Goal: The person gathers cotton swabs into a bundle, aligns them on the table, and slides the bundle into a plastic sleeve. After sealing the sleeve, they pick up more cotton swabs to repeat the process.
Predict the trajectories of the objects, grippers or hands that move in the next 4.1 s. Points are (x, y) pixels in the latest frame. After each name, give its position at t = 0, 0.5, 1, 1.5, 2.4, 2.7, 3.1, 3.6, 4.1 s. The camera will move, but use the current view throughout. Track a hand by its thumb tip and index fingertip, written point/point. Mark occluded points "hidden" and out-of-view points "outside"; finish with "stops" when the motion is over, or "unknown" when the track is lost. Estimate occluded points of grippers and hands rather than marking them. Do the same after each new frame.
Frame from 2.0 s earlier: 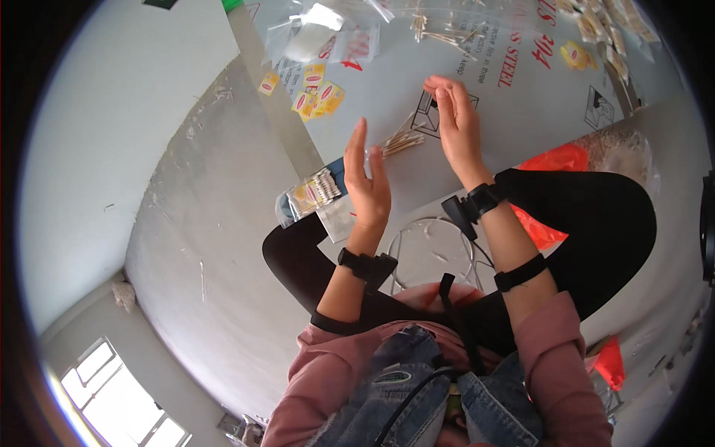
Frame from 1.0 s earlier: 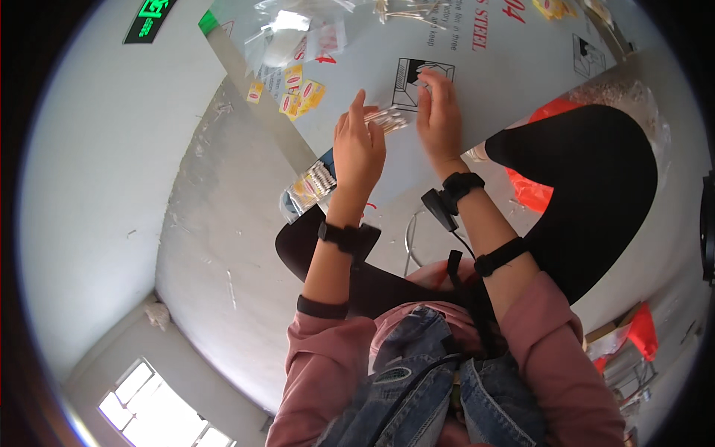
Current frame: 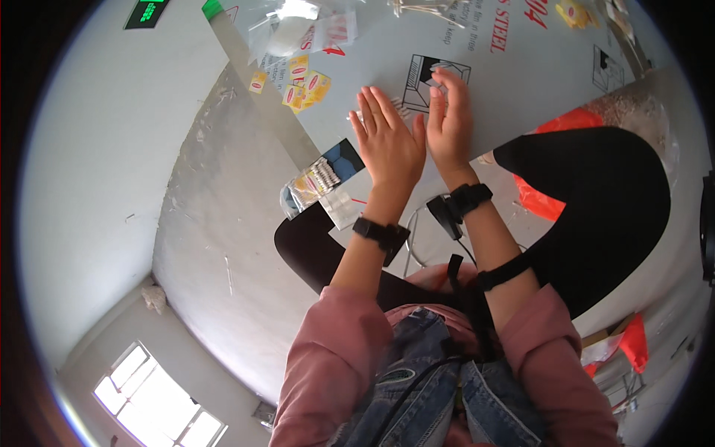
left hand: (414, 115)/(371, 88) (344, 129)/(322, 102) (355, 125)/(330, 98) (390, 127)/(349, 90) (419, 140)/(374, 107) unknown
right hand: (431, 88)/(437, 73) (412, 74)/(402, 69) (404, 80)/(395, 71) (441, 81)/(425, 77) (431, 101)/(420, 113) (431, 103)/(422, 114) (432, 98)/(417, 111) (428, 96)/(412, 105) (426, 94)/(408, 102)

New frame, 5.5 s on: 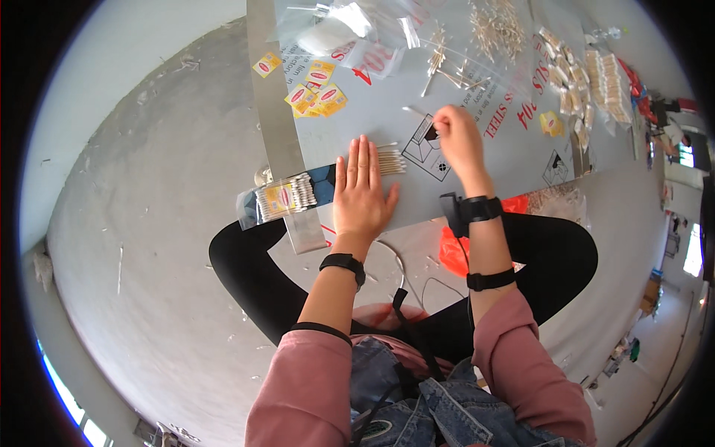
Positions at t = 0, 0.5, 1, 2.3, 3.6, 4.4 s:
right hand: (440, 122)/(439, 120) (427, 89)/(431, 87) (392, 132)/(389, 131) (423, 164)/(411, 162) (415, 166)/(403, 171) (419, 162)/(399, 162)

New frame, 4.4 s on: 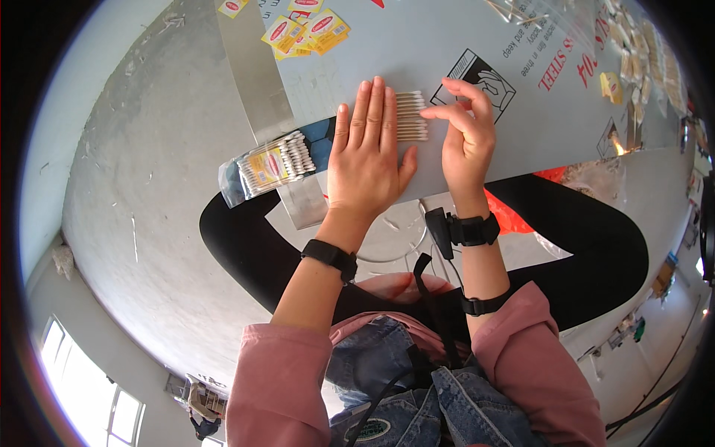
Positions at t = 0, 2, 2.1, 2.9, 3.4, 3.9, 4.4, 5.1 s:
bundle of cotton swabs: hidden (387, 125) (386, 125) (394, 124) (388, 121) (395, 118) (337, 139) (313, 146)
clear plastic swab sleeve with yellow label: (264, 168) (264, 168) (264, 168) (264, 168) (264, 168) (264, 168) (296, 153) (292, 153)
right hand: (452, 111)/(425, 110) (429, 82)/(414, 61) (428, 83)/(412, 61) (429, 84)/(437, 50) (395, 75)/(405, 37) (409, 77)/(393, 36) (356, 96)/(323, 56) (336, 108)/(283, 78)

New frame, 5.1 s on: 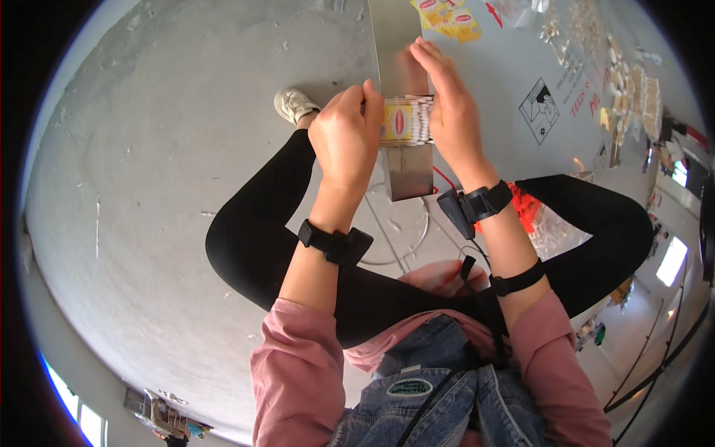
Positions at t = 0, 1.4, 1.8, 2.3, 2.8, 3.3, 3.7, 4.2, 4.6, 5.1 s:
clear plastic swab sleeve with yellow label: (394, 121) (395, 122) (392, 120) (385, 119) (380, 120) (288, 143) (502, 329) (513, 205) (480, 184) (481, 182)
left hand: (371, 86)/(362, 115) (383, 89)/(368, 104) (377, 92)/(365, 104) (368, 122)/(373, 96) (370, 118)/(371, 107) (289, 148)/(286, 113) (501, 328)/(534, 241) (504, 191)/(494, 167) (472, 156)/(469, 143) (472, 164)/(471, 144)
right hand: (440, 91)/(419, 45) (432, 91)/(403, 52) (410, 78)/(400, 44) (450, 89)/(425, 55) (409, 101)/(394, 60) (457, 120)/(451, 68) (525, 328)/(522, 316) (520, 190)/(519, 191) (490, 170)/(496, 169) (488, 170)/(496, 167)

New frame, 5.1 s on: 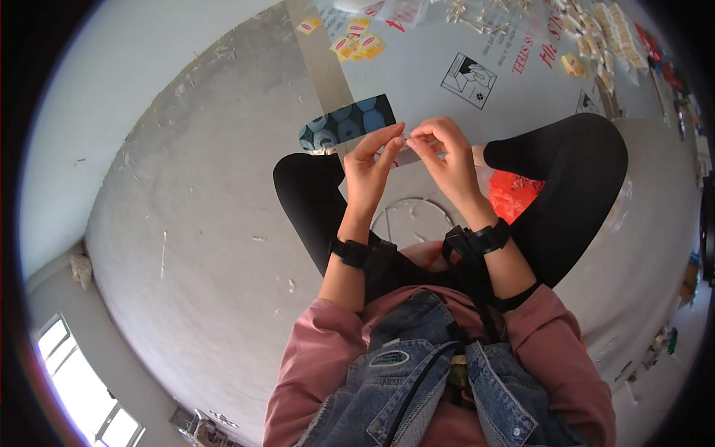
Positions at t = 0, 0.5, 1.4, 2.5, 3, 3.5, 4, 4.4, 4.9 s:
left hand: (401, 140)/(400, 126) (401, 145)/(396, 128) (407, 143)/(406, 135) (391, 144)/(390, 132) (393, 145)/(392, 138) (399, 141)/(399, 131) (410, 145)/(411, 140) (405, 140)/(404, 132) (411, 141)/(409, 133)
right hand: (413, 139)/(418, 135) (414, 139)/(413, 128) (426, 137)/(424, 135) (426, 135)/(428, 134) (427, 135)/(427, 134) (423, 139)/(425, 135) (423, 141)/(425, 138) (424, 137)/(425, 133) (430, 135)/(428, 132)

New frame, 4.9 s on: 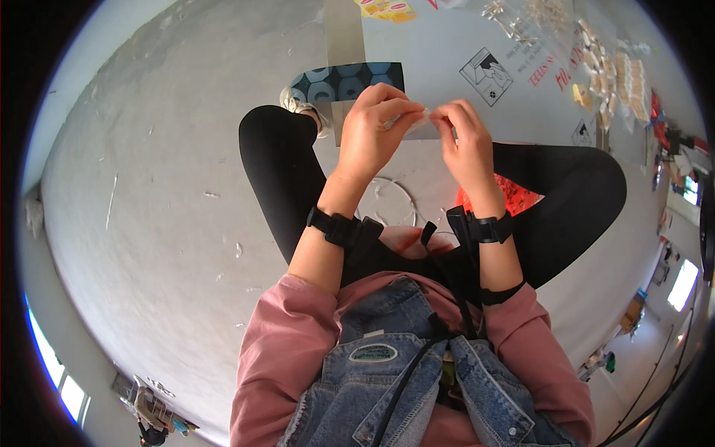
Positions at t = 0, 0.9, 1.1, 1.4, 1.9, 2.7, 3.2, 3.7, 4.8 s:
clear plastic swab sleeve with yellow label: (421, 122) (424, 126) (425, 125) (426, 129) (425, 121) (494, 169) (498, 173) (495, 171) (438, 146)
left hand: (417, 117)/(418, 108) (420, 117)/(420, 109) (420, 117)/(418, 113) (420, 117)/(419, 113) (408, 112)/(408, 106) (393, 91)/(394, 85) (395, 95)/(396, 86) (393, 92)/(397, 86) (442, 148)/(442, 141)
right hand: (439, 116)/(439, 112) (438, 113)/(441, 113) (438, 115)/(440, 114) (435, 118)/(438, 117) (439, 114)/(442, 112) (491, 160)/(468, 142) (488, 155)/(474, 150) (492, 159)/(473, 146) (458, 141)/(459, 143)

